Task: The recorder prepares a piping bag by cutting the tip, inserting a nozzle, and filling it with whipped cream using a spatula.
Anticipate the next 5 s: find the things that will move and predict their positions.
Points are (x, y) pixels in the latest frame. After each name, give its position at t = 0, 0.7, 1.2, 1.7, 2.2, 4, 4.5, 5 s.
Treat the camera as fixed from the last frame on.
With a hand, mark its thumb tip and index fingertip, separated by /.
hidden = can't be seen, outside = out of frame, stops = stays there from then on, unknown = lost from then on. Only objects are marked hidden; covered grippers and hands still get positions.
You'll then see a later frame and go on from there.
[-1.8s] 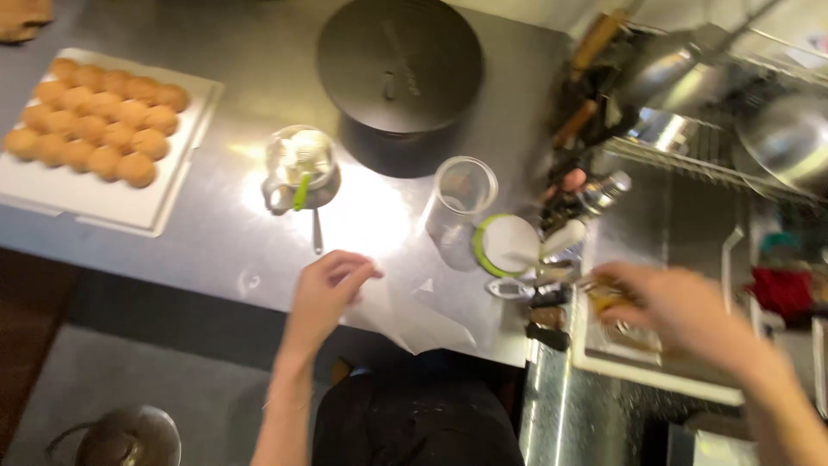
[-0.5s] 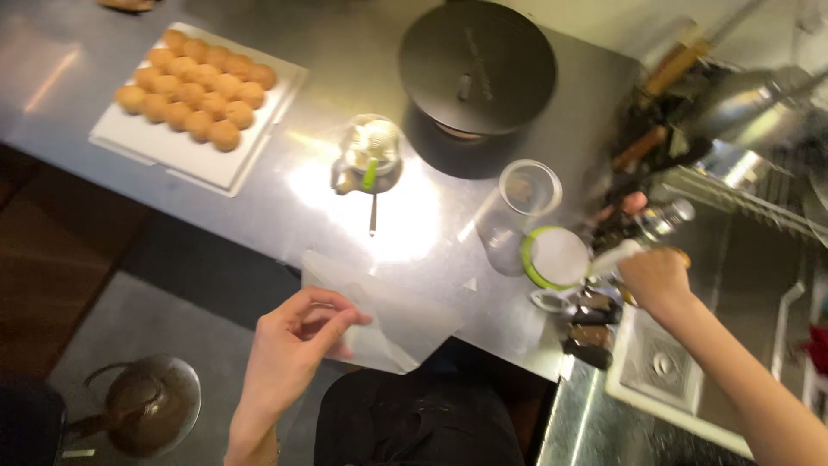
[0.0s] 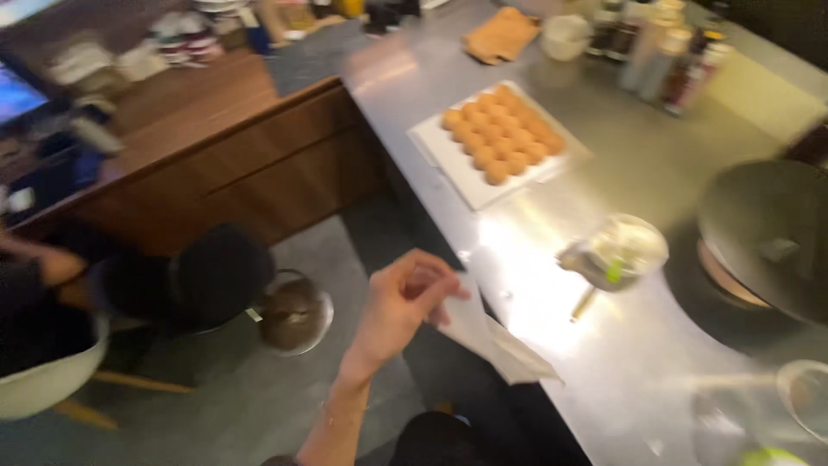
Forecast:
clear plastic piping bag: (489, 334) (465, 338) (556, 400) (685, 409) (623, 408) outside (715, 385) (721, 389)
tall clear plastic cup: (796, 404) (796, 404) (796, 404) (796, 404) (796, 404) (796, 404) (620, 353) (683, 356)
left hand: (452, 280)/(451, 279) (488, 241)/(480, 234) (615, 303)/(608, 293) (666, 339)/(644, 289) (567, 427)/(559, 360) outside (739, 428)/(742, 417) (652, 388)/(684, 324)

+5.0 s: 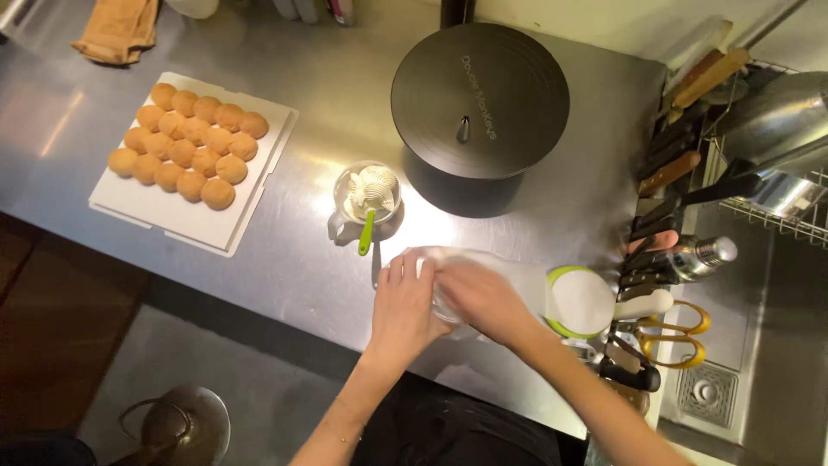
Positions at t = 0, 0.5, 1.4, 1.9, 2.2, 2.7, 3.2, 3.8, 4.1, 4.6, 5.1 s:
clear plastic piping bag: (492, 285) (454, 296) (436, 279) (455, 281) (448, 281) (451, 298) (586, 300) (618, 310) (643, 327) (503, 254) (474, 254)
tall clear plastic cup: (446, 291) (449, 294) (437, 282) (451, 281) (464, 281) (439, 304) (421, 265) (447, 243) stops
metal piping nozzle: hidden hidden hidden hidden hidden (449, 293) (581, 324) (600, 332) (594, 346) (497, 256) (463, 250)
left hand: (450, 323)/(435, 259) (453, 320)/(429, 265) (457, 333)/(413, 252) (462, 318)/(435, 254) (439, 314)/(408, 262) (454, 327)/(436, 277) (394, 296)/(388, 262) (465, 289)/(493, 237) (480, 257)/(519, 244) (436, 313)/(436, 309) (417, 299)/(425, 287)
right hand: (449, 295)/(440, 277) (477, 288)/(477, 280) (452, 297)/(454, 279) (458, 299)/(448, 287) (451, 296)/(459, 294) (482, 282)/(475, 283) (688, 339)/(649, 307) (728, 377)/(690, 333) (742, 415)/(711, 350) (548, 274)/(528, 243) (488, 243)/(486, 241)

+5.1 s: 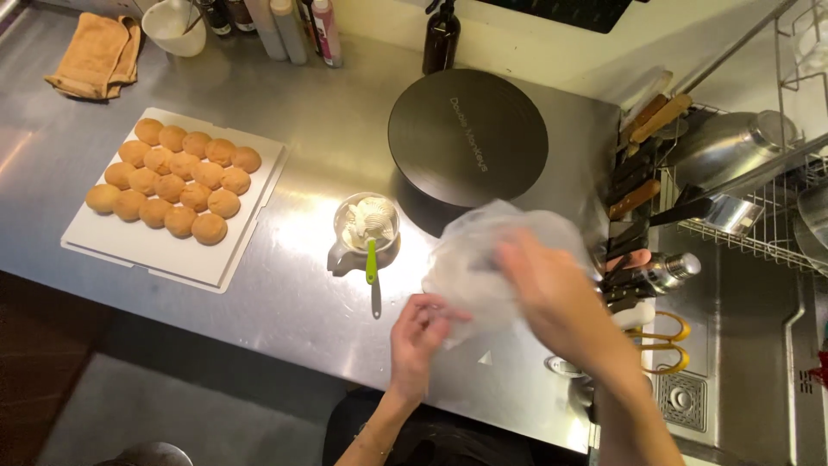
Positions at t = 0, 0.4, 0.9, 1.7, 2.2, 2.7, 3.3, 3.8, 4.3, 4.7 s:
clear plastic piping bag: (492, 265) (506, 267) (446, 253) (421, 265) stops
metal piping nozzle: (484, 261) hidden hidden (449, 249) hidden hidden hidden hidden hidden hidden
plastic measuring jug of whipped cream: (366, 224) (366, 224) (366, 224) (366, 224) (323, 193) (266, 215) (227, 180) (246, 183) (235, 198) (248, 192)
green-handled spatula: (371, 255) (371, 255) (371, 255) (371, 255) (338, 226) (270, 183) (285, 173) (296, 246) (273, 155) (306, 229)
left hand: (434, 313)/(438, 302) (487, 320)/(497, 302) (421, 256)/(433, 267) (342, 271)/(317, 258) (320, 235)/(309, 231) (235, 247)/(231, 230) (190, 234)/(195, 220) (220, 250)/(190, 248) (206, 248)/(196, 229) (226, 243)/(210, 238)
right hand: (511, 253)/(504, 253) (522, 266)/(512, 247) (432, 250)/(453, 248) (394, 289)/(406, 275) (369, 247)/(359, 221) (306, 190)/(284, 171) (305, 186)/(313, 180) (309, 267)/(322, 251) (305, 182)/(277, 155) (315, 230)/(330, 247)

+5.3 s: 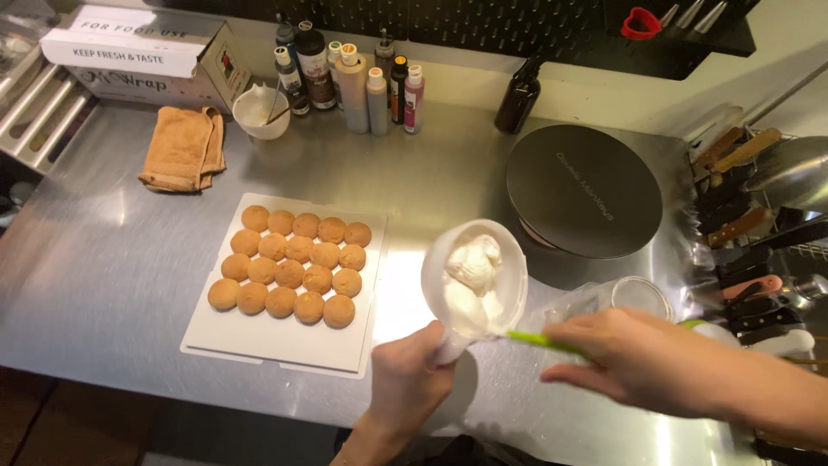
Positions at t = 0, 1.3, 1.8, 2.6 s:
plastic measuring jug of whipped cream: (475, 281) (523, 315) (490, 304) (513, 316)
green-handled spatula: (523, 337) (600, 377) (648, 346) (702, 429)
left hand: (458, 344)/(440, 348) (512, 371)/(494, 356) (482, 357)/(462, 358) (489, 363)/(466, 350)
right hand: (561, 366)/(547, 336) (625, 392)/(595, 397) (654, 369)/(659, 361) (708, 451)/(705, 442)

